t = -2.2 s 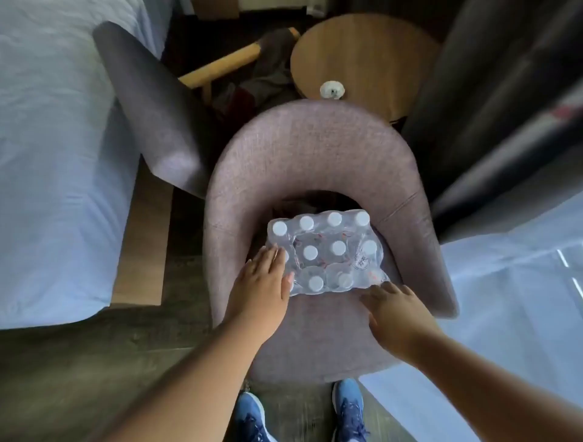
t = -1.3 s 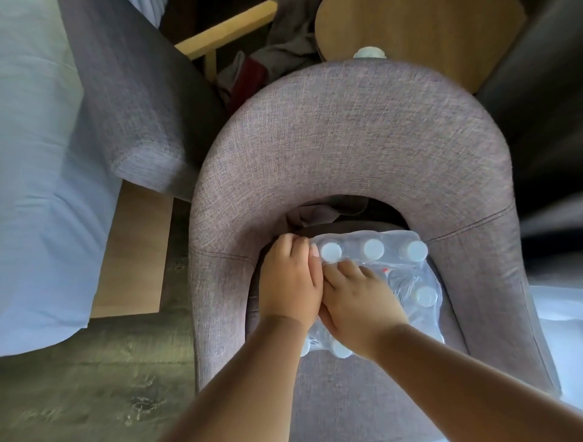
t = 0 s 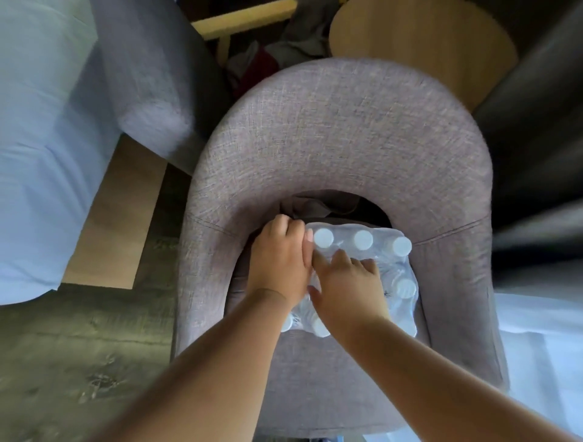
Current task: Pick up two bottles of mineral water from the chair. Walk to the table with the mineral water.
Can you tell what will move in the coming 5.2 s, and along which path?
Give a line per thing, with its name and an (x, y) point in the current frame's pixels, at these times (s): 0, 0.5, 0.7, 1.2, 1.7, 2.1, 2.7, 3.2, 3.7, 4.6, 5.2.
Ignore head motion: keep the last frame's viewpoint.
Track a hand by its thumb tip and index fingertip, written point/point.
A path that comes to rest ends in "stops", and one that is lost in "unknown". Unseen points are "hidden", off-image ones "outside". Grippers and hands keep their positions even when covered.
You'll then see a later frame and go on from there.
clear water bottle with red and white label: (327, 290) (327, 297) (342, 273) (358, 250) (343, 241) (337, 247) (327, 243) (334, 248) (343, 250) (324, 231) hidden
clear water bottle with red and white label: (363, 285) (363, 285) (363, 285) (363, 285) (363, 285) (363, 285) (377, 285) (379, 247) (393, 251) (442, 262) hidden
left hand: (304, 227)/(297, 243) (300, 235)/(300, 247) (301, 239)/(299, 250) (297, 246)/(305, 240) (356, 296)/(340, 242) (351, 301)/(340, 256) (347, 297)/(343, 259) (353, 299)/(341, 251) (360, 304)/(348, 252) (368, 299)/(350, 239) unknown
right hand: (312, 290)/(315, 261) (320, 304)/(317, 292) (336, 265)/(344, 259) (359, 210)/(371, 211) (344, 182)/(359, 189) (377, 261)/(379, 284) (376, 284)/(372, 259) (374, 191)/(392, 202) (372, 267)/(379, 244) (403, 290)/(392, 242) unknown

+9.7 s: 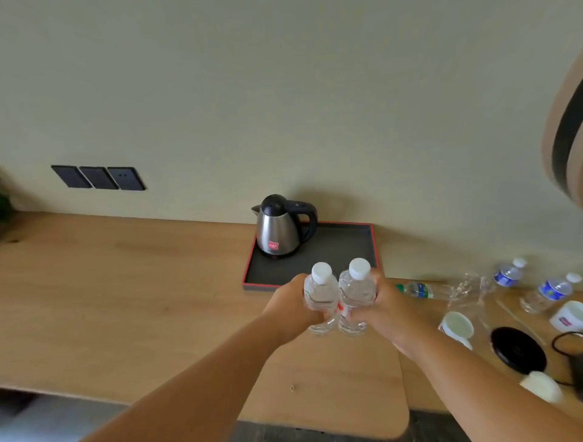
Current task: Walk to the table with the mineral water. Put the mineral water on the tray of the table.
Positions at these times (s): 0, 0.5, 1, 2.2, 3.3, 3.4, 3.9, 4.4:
clear water bottle with red and white label: (321, 298) (312, 296) (310, 298) (309, 305) (306, 296) (309, 291) (346, 237) (356, 219)
clear water bottle with red and white label: (355, 296) (341, 298) (341, 299) (335, 306) (332, 297) (336, 293) (372, 236) (379, 214)
left hand: (329, 312)/(319, 304) (316, 312)/(311, 299) (317, 317)/(306, 289) (307, 284)/(305, 276) (313, 281)/(311, 272) (317, 275)/(314, 268) (346, 215)/(342, 216) (355, 201)/(353, 201)
right hand: (347, 318)/(344, 282) (333, 319)/(331, 288) (333, 324)/(336, 281) (346, 287)/(342, 284) (348, 282)/(349, 278) (351, 274)/(359, 268) (373, 216)/(385, 213) (385, 200)/(393, 196)

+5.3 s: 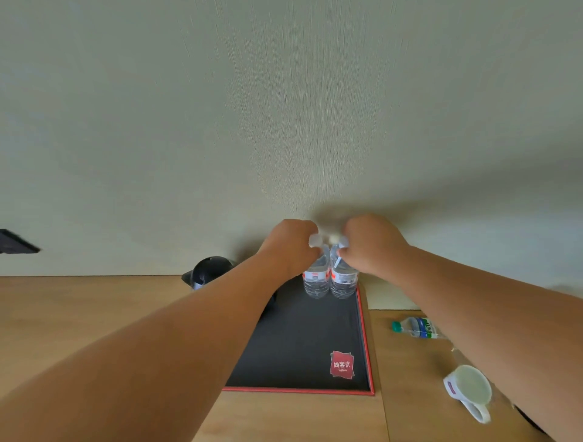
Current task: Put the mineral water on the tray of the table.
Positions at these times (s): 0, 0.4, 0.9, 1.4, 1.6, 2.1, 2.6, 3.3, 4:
left hand: (315, 245)/(314, 238) (314, 243)/(308, 238) (314, 248)/(320, 225) (308, 241)/(312, 234) (309, 244)/(305, 237) (318, 246)/(302, 243) (320, 249)/(307, 247) (322, 247)/(309, 240) (316, 250)/(313, 244)
right hand: (346, 247)/(356, 250) (347, 244)/(351, 249) (334, 233)/(350, 227) (338, 235)/(348, 235) (342, 238)/(351, 237) (347, 250)/(342, 252) (354, 247)/(352, 248) (347, 244)/(345, 241) (351, 251)/(347, 252)

